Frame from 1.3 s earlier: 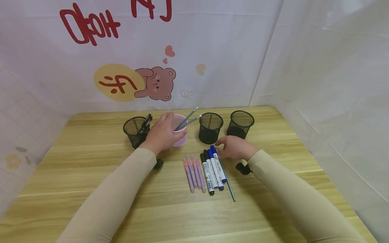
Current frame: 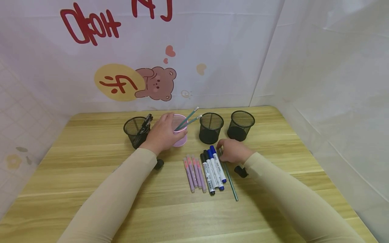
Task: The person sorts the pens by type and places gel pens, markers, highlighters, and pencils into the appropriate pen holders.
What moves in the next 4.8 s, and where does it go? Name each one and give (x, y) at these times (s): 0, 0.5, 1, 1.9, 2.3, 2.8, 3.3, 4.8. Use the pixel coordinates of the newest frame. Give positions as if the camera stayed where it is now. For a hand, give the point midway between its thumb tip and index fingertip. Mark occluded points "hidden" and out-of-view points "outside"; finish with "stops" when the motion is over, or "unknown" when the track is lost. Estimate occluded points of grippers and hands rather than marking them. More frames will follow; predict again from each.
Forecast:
green pencil with eraser: (228, 175) (232, 174) (229, 169) (218, 149) (211, 143) (200, 137) (194, 126) (191, 118)
right hand: (221, 154) (223, 154) (221, 147) (214, 128) (209, 124) (201, 118) (200, 105) (202, 103)

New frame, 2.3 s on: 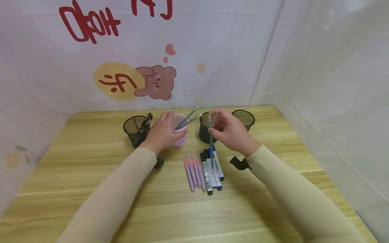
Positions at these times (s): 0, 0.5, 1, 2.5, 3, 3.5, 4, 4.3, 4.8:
green pencil with eraser: (211, 142) (201, 137) (194, 126) (191, 117) (185, 122) (183, 125) stops
right hand: (209, 124) (201, 117) (200, 105) (202, 103) (200, 109) (198, 114) (201, 113) (208, 111) (214, 108)

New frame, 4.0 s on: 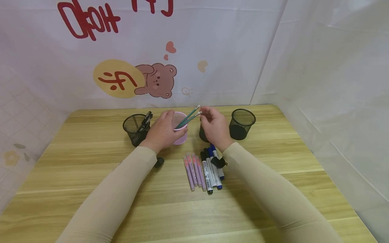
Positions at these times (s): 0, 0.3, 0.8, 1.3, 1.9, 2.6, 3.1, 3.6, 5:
left hand: (181, 120) (181, 120) (181, 120) (181, 120) (181, 120) (181, 120) (181, 120) (181, 120) (186, 165)
right hand: (201, 112) (209, 110) (215, 107) (212, 113) (213, 116) unknown

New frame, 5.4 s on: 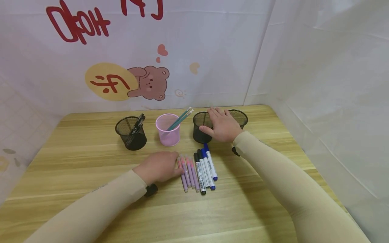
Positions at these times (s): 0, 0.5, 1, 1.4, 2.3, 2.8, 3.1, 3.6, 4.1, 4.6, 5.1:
purple and pink highlighter: (183, 175) (182, 176) (171, 179) (171, 172) (180, 140) (180, 125) (179, 117) (184, 114) (190, 119) (194, 122) (197, 124)
left hand: (180, 168) (181, 168) (177, 166) (177, 158) (180, 127) (173, 113) (170, 108) (176, 107) (182, 111) (187, 114) (190, 118)

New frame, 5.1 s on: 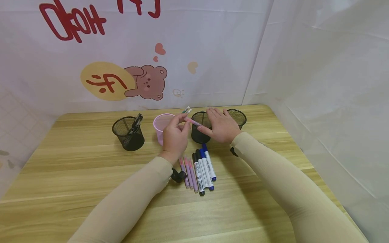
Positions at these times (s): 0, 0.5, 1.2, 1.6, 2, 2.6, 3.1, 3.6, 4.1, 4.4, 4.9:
purple and pink highlighter: (184, 173) (184, 173) (184, 173) (184, 173) (184, 173) (185, 173) (177, 174) (174, 174) (176, 166) (177, 163) (179, 158)
left hand: (189, 117) (189, 120) (187, 138) (183, 154) (182, 161) (183, 164) (180, 162) (180, 162) (180, 153) (181, 149) (183, 144)

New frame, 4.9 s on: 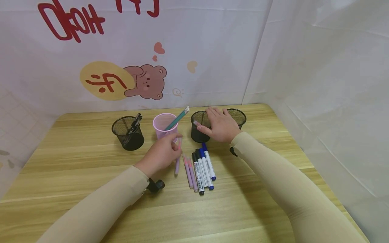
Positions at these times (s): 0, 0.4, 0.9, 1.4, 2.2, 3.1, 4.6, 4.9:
purple and pink highlighter: (179, 157) (179, 152) (180, 145) (181, 134) (179, 119) (185, 116) (190, 120) (191, 121)
left hand: (182, 144) (182, 139) (181, 131) (178, 121) (171, 110) (175, 109) (183, 113) (183, 115)

